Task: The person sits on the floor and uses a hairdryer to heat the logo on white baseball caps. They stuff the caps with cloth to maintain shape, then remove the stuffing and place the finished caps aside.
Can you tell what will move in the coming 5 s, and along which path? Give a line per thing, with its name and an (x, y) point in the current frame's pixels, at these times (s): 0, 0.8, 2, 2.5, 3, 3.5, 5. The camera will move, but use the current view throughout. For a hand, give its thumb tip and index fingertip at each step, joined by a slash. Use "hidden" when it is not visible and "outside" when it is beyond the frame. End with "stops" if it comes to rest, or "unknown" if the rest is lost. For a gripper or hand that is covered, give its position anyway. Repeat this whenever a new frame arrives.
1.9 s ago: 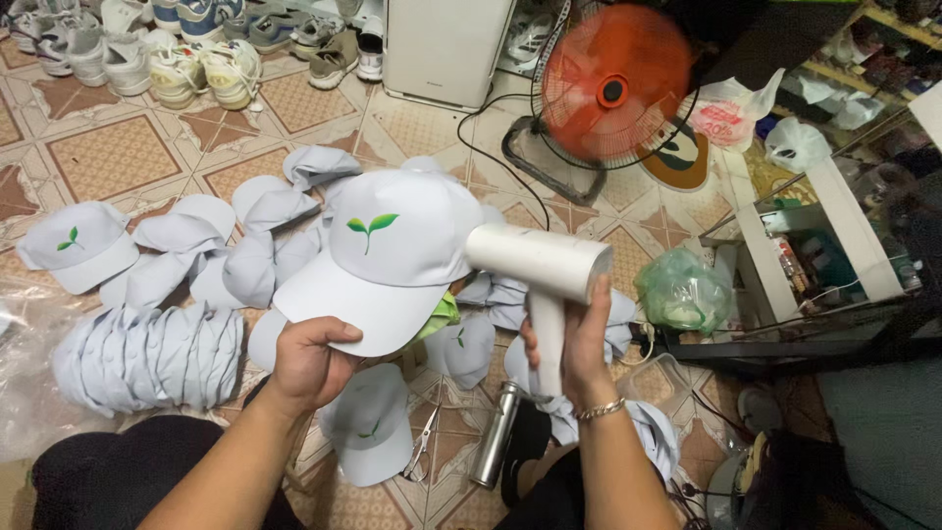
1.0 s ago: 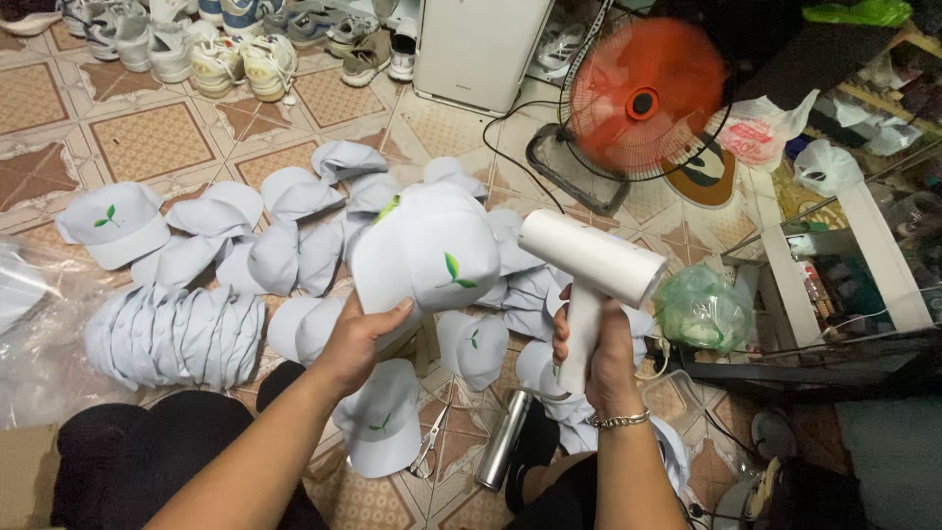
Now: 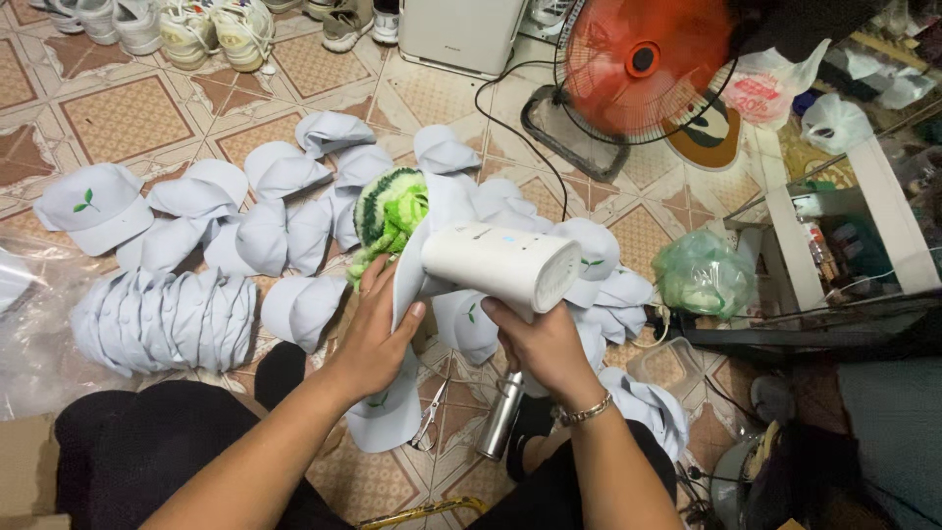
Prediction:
white baseball cap with green sprout logo: (430, 243) (425, 238) (434, 245) (461, 267) (424, 244) (419, 244) (444, 272)
white handheld hairdryer: (503, 269) (502, 268) (545, 245) (573, 217) (564, 245) (546, 269) (564, 233)
green stuffing cloth: (390, 215) (380, 213) (396, 199) (439, 219) (394, 193) (396, 194) (458, 348)
left hand: (419, 305)/(416, 258) (413, 301)/(405, 255) (405, 297)/(411, 267) (419, 319)/(434, 305) (389, 286)/(402, 271) (388, 291)/(404, 276) (365, 273)/(411, 258)
right hand: (492, 301)/(500, 290) (491, 302)/(503, 291) (520, 279)/(524, 285) (502, 265)/(535, 247) (545, 286)/(561, 279) (535, 312)/(547, 295) (523, 261)/(542, 237)

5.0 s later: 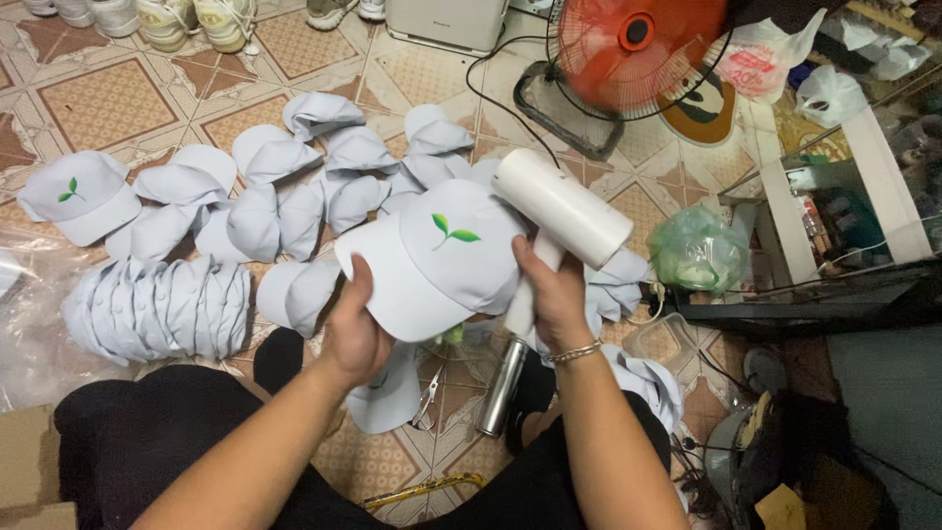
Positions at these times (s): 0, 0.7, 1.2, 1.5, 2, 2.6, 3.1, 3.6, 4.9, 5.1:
white baseball cap with green sprout logo: (437, 256) (450, 268) (387, 222) (379, 216) (384, 224) (374, 222) (371, 216) (362, 219) (378, 225) (384, 227)
white handheld hairdryer: (559, 215) (564, 213) (577, 237) (507, 256) (502, 271) (505, 257) (503, 257) (543, 243) (494, 273) (515, 257)
green stuffing cloth: (453, 333) (482, 341) (443, 279) (438, 276) (432, 293) (432, 284) (427, 277) (429, 272) (303, 205) (311, 205)
left hand: (357, 259)/(404, 243) (439, 323)/(464, 303) (389, 266)/(413, 250) (389, 270)/(413, 264) (379, 268)/(406, 263) (376, 273)/(395, 261) (378, 274)/(401, 267) (386, 273)/(395, 260) (415, 300)/(421, 298) (418, 301)/(421, 293)
right hand: (518, 244)/(536, 219) (528, 237)/(523, 229) (529, 273)/(540, 269) (494, 303)/(503, 298) (495, 312)/(492, 281) (488, 314)/(496, 292) (481, 314)/(490, 306) (505, 291)/(514, 290) (478, 321)/(489, 312) (482, 316)/(490, 313)

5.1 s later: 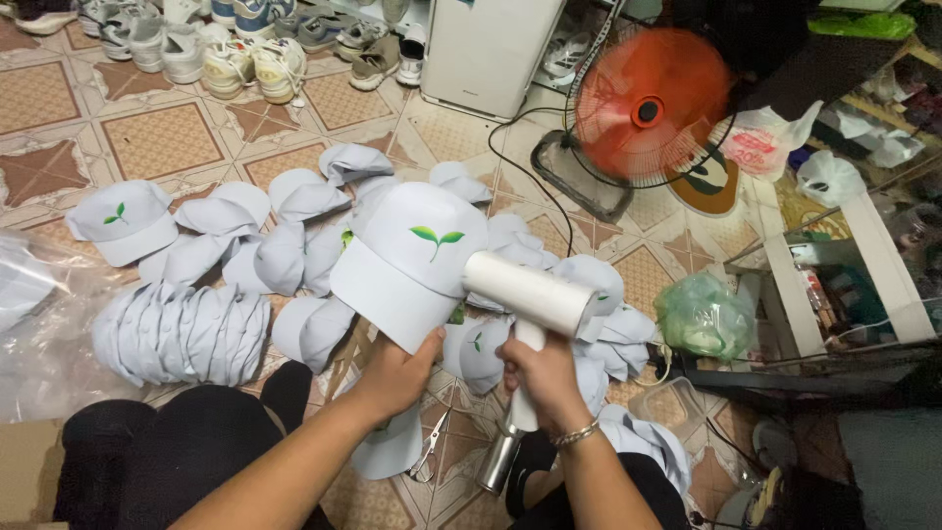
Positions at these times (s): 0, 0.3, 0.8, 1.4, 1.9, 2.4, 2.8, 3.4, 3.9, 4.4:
white baseball cap with green sprout logo: (411, 262) (415, 263) (406, 258) (401, 253) (454, 290) (427, 271) (391, 261) (400, 261) (408, 259) (417, 263)
white handheld hairdryer: (530, 299) (536, 294) (507, 311) (571, 285) (581, 276) (580, 281) (532, 288) (517, 297) (524, 294) (540, 291)
green stuffing cloth: (347, 237) (350, 239) (344, 236) (452, 316) (489, 362) (463, 336) (437, 321) (447, 324) (454, 320) (458, 328)
left hand: (437, 334)/(439, 327) (439, 338)/(443, 332) (433, 331)/(435, 322) (418, 318)/(419, 300) (452, 357)/(459, 334) (437, 333)/(437, 319) (415, 313)/(407, 289) (424, 318)/(425, 307) (434, 326)/(431, 308) (437, 334)/(437, 319)
right hand: (496, 353)/(503, 351) (502, 344)/(511, 346) (495, 356)/(503, 348) (524, 319)/(536, 317) (496, 309)/(530, 319) (510, 310)/(528, 319) (529, 338)/(514, 314) (568, 318)/(512, 321) (584, 308)/(519, 312) (603, 298)/(530, 303)

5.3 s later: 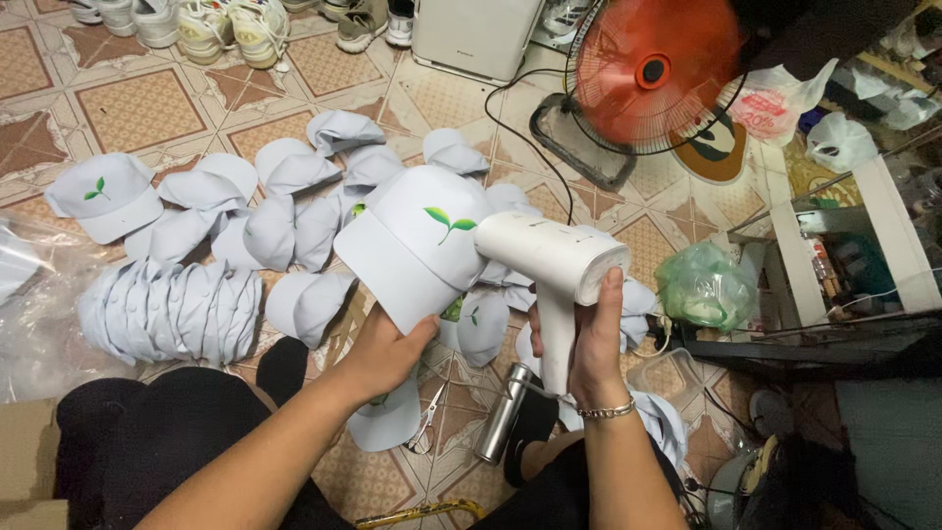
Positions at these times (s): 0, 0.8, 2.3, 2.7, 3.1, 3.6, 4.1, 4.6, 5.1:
white handheld hairdryer: (552, 264) (515, 284) (553, 273) (548, 288) (547, 276) (513, 304) (514, 302) (523, 293) (540, 281)
green stuffing cloth: (452, 309) (447, 312) (443, 329) (443, 328) (447, 324) (437, 326) (442, 326) stops
left hand: (432, 322)/(437, 301) (431, 323)/(432, 305) (420, 332)/(428, 303) (419, 329)/(428, 298) (416, 321)/(418, 291) (411, 316)/(415, 293) (410, 319)/(416, 298) stops
right hand: (624, 271)/(539, 278) (592, 282)/(520, 293) (636, 261)/(555, 298) (627, 274)/(551, 302) (611, 274)/(549, 299) (584, 305)/(532, 319) (582, 305)/(529, 325) (594, 299)/(538, 325) (612, 290)/(550, 310)

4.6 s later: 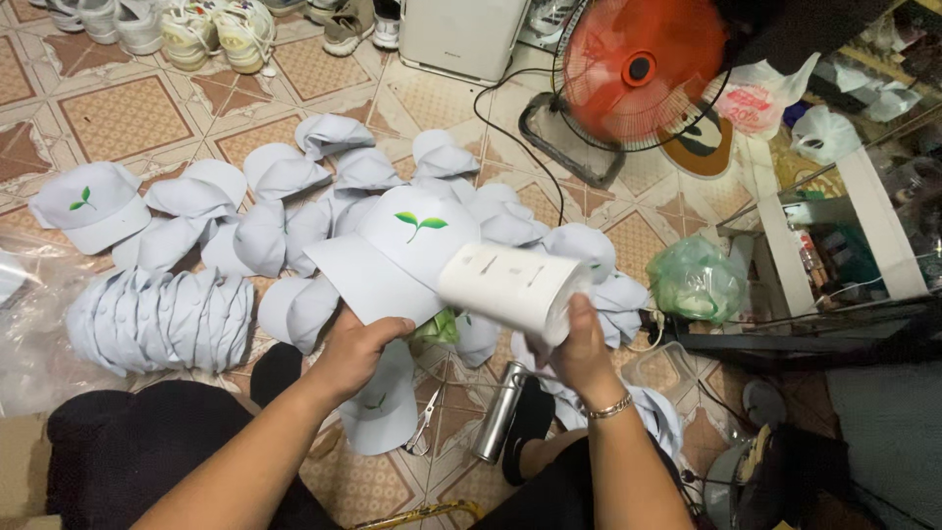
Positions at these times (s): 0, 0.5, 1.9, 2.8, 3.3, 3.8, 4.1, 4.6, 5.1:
white handheld hairdryer: (514, 296) (529, 283) (529, 280) (518, 292) (507, 298) (509, 296) (510, 294) (500, 307) (514, 279)
green stuffing cloth: (436, 325) (441, 327) (439, 327) (438, 320) (438, 321) (437, 322) (435, 315) (334, 218) (322, 230)
left hand: (402, 323)/(408, 306) (404, 326)/(409, 306) (406, 328)/(410, 303) (403, 323)/(408, 304) (418, 337)/(426, 320) stops
right hand: (583, 300)/(529, 327) (600, 290)/(540, 311) (595, 290)/(534, 306) (587, 299)/(525, 301) (589, 302)/(523, 296) (591, 301)/(517, 303) (587, 301)/(513, 309) (574, 311)/(509, 317) (593, 289)/(508, 308)

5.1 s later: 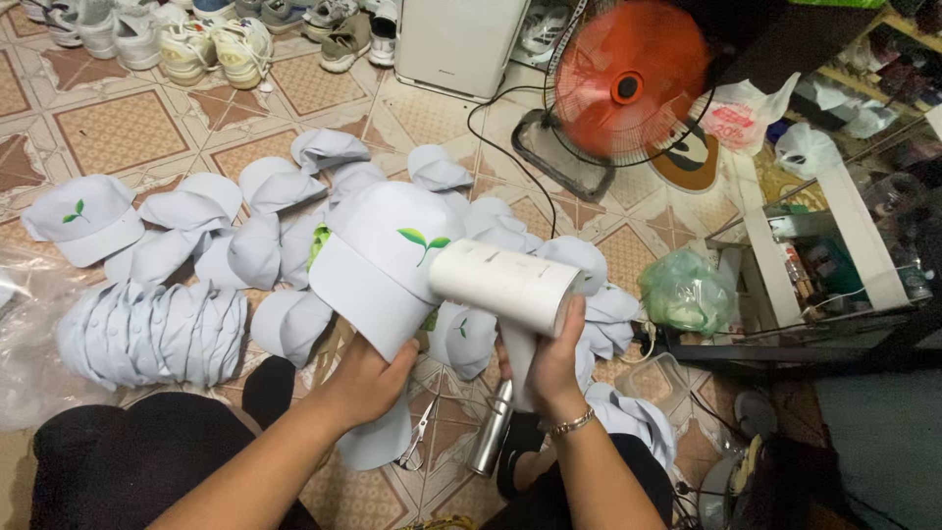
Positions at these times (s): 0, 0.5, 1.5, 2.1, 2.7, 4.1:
white handheld hairdryer: (506, 291) (520, 286) (493, 305) (544, 275) (544, 284) (514, 315)
green stuffing cloth: (318, 244) (320, 244) (425, 328) (426, 321) (436, 319) (407, 329)
left hand: (411, 347)/(417, 337) (411, 351)/(416, 338) (406, 344)/(408, 324) (386, 331)/(391, 322) (367, 317)/(381, 275) (337, 300)/(357, 264)
right hand: (583, 300)/(501, 320) (591, 299)/(509, 316) (565, 305)/(497, 312) (601, 288)/(538, 299) (611, 308)/(530, 309) (592, 331)/(531, 319)

